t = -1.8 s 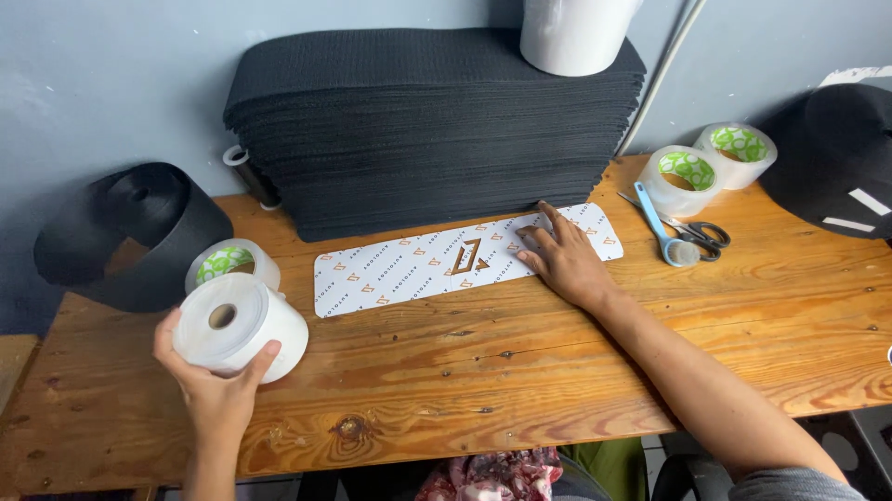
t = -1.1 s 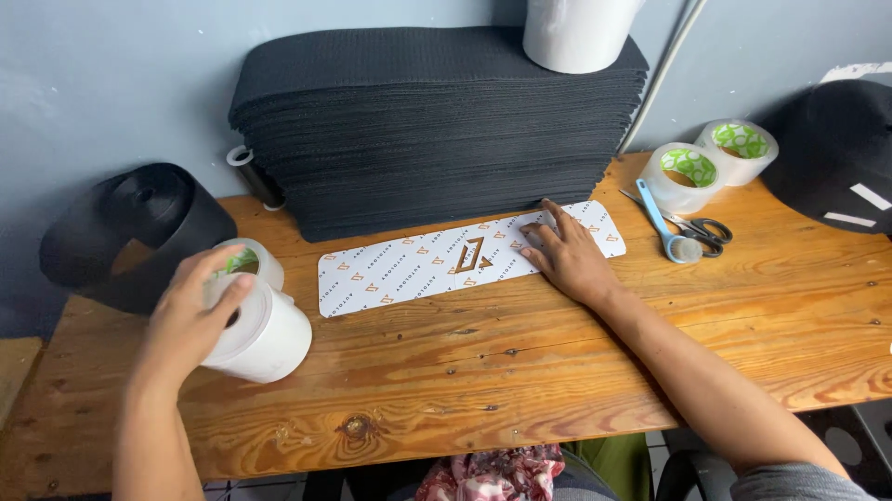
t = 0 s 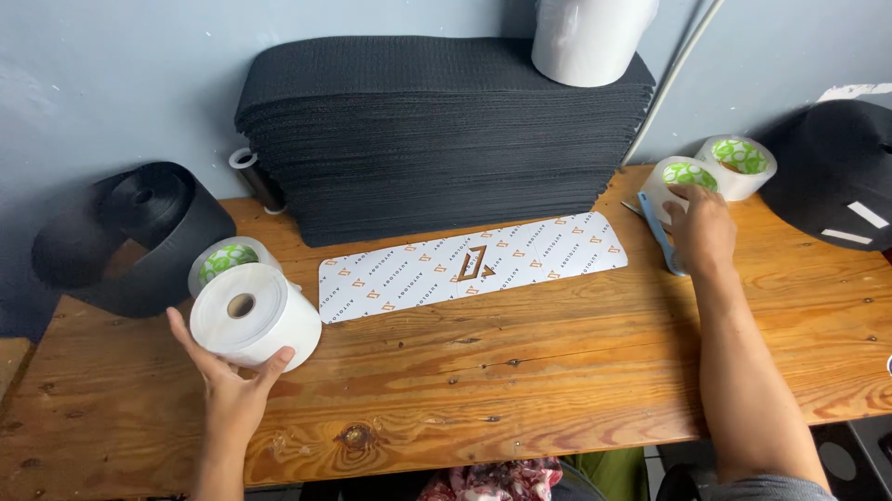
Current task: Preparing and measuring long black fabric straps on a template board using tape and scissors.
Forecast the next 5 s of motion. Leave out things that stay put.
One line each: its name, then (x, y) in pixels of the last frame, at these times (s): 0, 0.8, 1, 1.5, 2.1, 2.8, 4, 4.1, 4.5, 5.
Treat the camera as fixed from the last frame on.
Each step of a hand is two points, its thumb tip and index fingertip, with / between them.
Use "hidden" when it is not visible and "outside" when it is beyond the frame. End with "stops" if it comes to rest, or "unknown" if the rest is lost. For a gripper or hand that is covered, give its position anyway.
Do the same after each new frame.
white label roll: (255, 319) (255, 321) (255, 319) (256, 316) (257, 316) (261, 318) (313, 16) (315, 20) (328, 81) (328, 81)
clear tape roll with green core: (680, 186) (655, 169) (613, 137) (431, 27) (444, 45) stops
left hand: (288, 350)/(170, 308) (287, 355)/(194, 312) (287, 354)/(193, 312) (289, 356)/(196, 315) (297, 354)/(185, 308) (296, 349)/(202, 314) (365, 48)/outside (358, 60)/outside (326, 111)/(255, 63) (244, 79)/(232, 74)
right hand: (670, 203)/(676, 187) (690, 187)/(684, 167) (656, 172)/(649, 147) (443, 53)/(439, 27) (445, 215)/(437, 172) (504, 297)/(494, 262) (513, 291)/(503, 257) (533, 263)/(527, 234) (659, 73)/(680, 25) (665, 65)/(661, 40)

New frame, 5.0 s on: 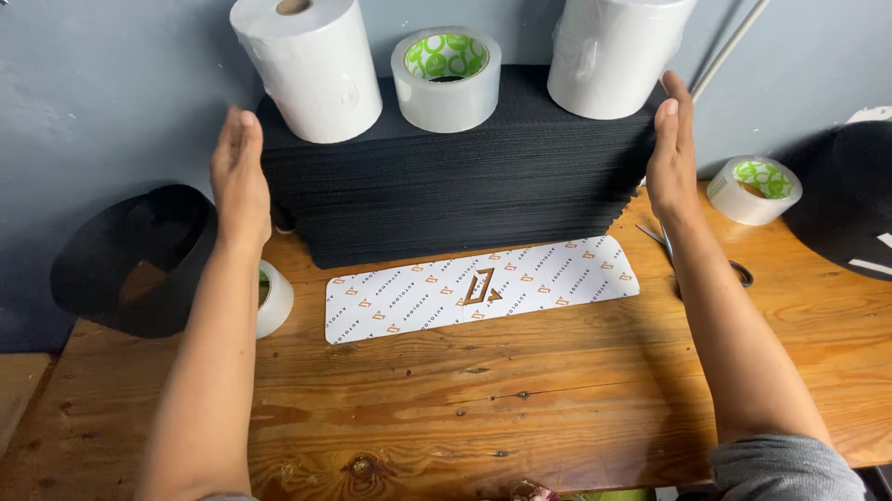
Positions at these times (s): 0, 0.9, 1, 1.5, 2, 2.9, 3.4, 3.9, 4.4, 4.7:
clear tape roll with green core: (272, 298) (272, 298) (272, 298) (272, 298) (272, 298) (227, 305) (236, 310) (272, 292) (279, 295) (279, 295)
left hand: (249, 118)/(240, 108) (344, 199)/(291, 153) (381, 218)/(337, 166) (399, 258)/(369, 209) (295, 300)/(247, 256) (268, 313)/(249, 265) (275, 297)/(252, 265) (297, 299)/(297, 252) (242, 255)/(193, 212) (201, 262)/(163, 230)
right hand: (675, 104)/(672, 74) (661, 166)/(687, 111) (580, 180)/(614, 115) (479, 197)/(506, 129) (515, 288)/(524, 280) (512, 300)/(514, 281) stops

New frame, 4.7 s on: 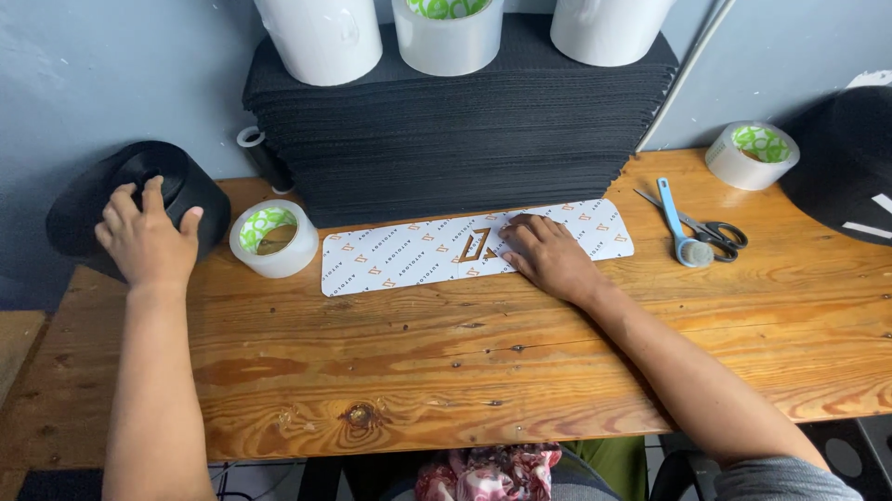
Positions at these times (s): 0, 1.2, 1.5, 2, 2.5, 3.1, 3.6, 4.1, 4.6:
roll of black fabric strap: (137, 206) (146, 213) (111, 261) (324, 306) (318, 331) (336, 353) (225, 337) (202, 298) (168, 278)
left hand: (196, 215)/(157, 180) (153, 220)/(118, 180) (98, 283)/(72, 230) (322, 357)/(331, 291) (321, 389)/(312, 300) (354, 383)/(352, 311) (291, 352)/(289, 301) (233, 315)/(228, 265) (232, 237)/(222, 202)
right hand: (504, 256)/(506, 233) (504, 255)/(507, 232) (505, 256)/(507, 233) (510, 253)/(509, 232) (506, 255)/(505, 231) (415, 358)/(383, 293) (479, 306)/(488, 290) (575, 256)/(581, 249) (601, 259)/(603, 248)

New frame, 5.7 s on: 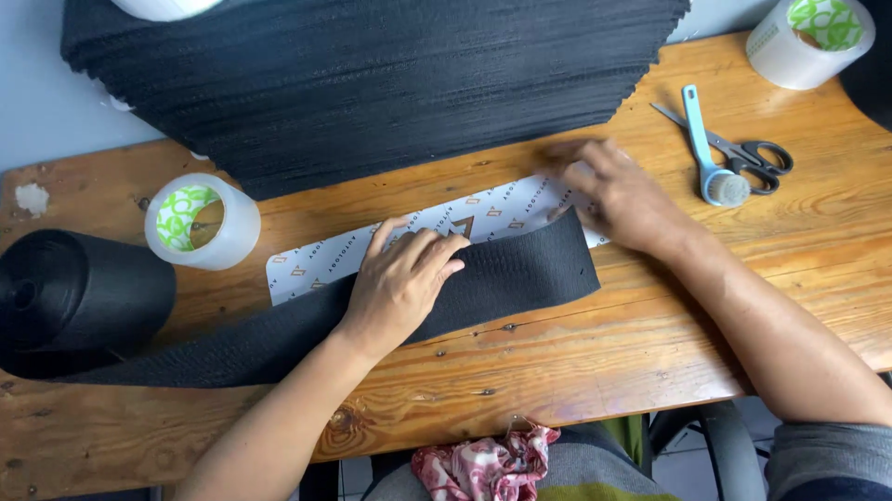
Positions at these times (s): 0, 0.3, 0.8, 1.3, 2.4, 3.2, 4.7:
roll of black fabric strap: (81, 299) (102, 298) (115, 313) (114, 323) (107, 322) (117, 324) (66, 301)
template board with patterned white face and logo cutout: (453, 225) (462, 224) (459, 228) (449, 222) (442, 207) (447, 258) (475, 170)
left hand: (462, 263)/(467, 237) (461, 259)/(468, 236) (479, 267)/(477, 249) (482, 275)/(484, 255) (488, 289)/(496, 273) (486, 273)/(490, 266) (277, 244)/(266, 233)
right hand: (564, 211)/(545, 176) (601, 206)/(545, 198) (592, 188)/(577, 162) (581, 195)/(590, 164) (575, 226)/(561, 175) (601, 245)/(590, 217) (693, 126)/(703, 123)

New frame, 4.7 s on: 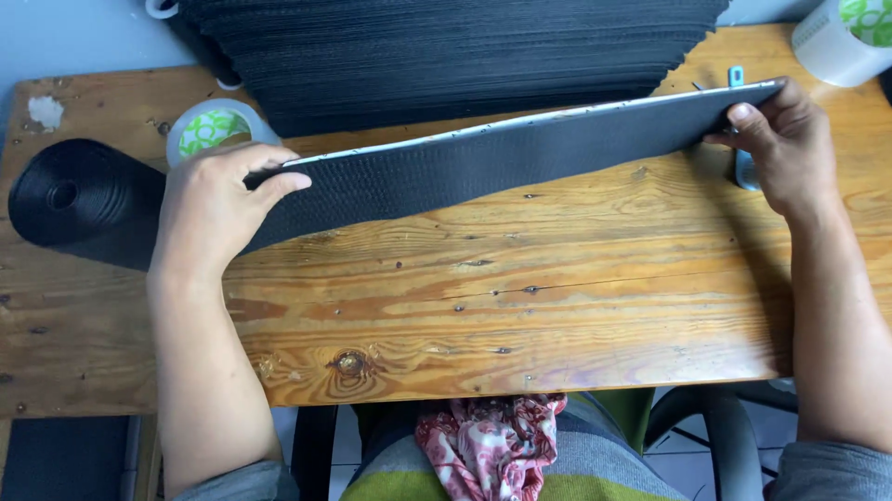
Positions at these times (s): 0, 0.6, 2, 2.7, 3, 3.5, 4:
template board with patterned white face and logo cutout: (513, 127) (509, 116) (500, 121) (519, 122) (516, 113) (521, 115) (522, 108)
left hand: (306, 176)/(295, 164) (296, 160)/(285, 150) (278, 158)/(273, 151) (300, 155)/(292, 141) (307, 152)/(299, 143) stops
right hand: (733, 109)/(744, 107) (735, 113)/(740, 110) (720, 122)/(740, 122) (742, 109)/(765, 113) stops

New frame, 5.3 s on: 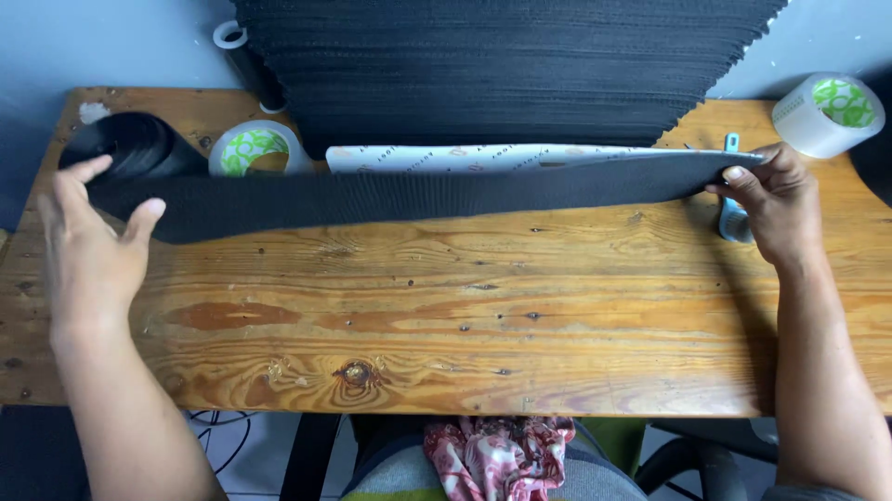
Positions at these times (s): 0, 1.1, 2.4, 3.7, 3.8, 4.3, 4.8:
clear tape roll with green core: (259, 153) (260, 139) (307, 174) stops
roll of black fabric strap: (128, 160) (110, 159) (161, 168) (180, 162) (176, 160) (176, 161) (184, 166)
template board with patterned white face and logo cutout: (537, 157) (531, 149) (541, 177) (554, 193) (550, 173) (537, 174) (530, 183)
left hand: (156, 210)/(101, 165) (243, 167)/(273, 163) (449, 244)/(450, 135) (398, 219)/(393, 209) (390, 196)/(385, 187) (374, 199)/(362, 179) (353, 209)/(342, 192)
right hand: (731, 172)/(749, 169) (733, 171)/(750, 170) (745, 185)/(758, 181) (745, 184)/(756, 182) (739, 184)/(750, 184) (726, 191)/(739, 192) (718, 192)/(732, 191)

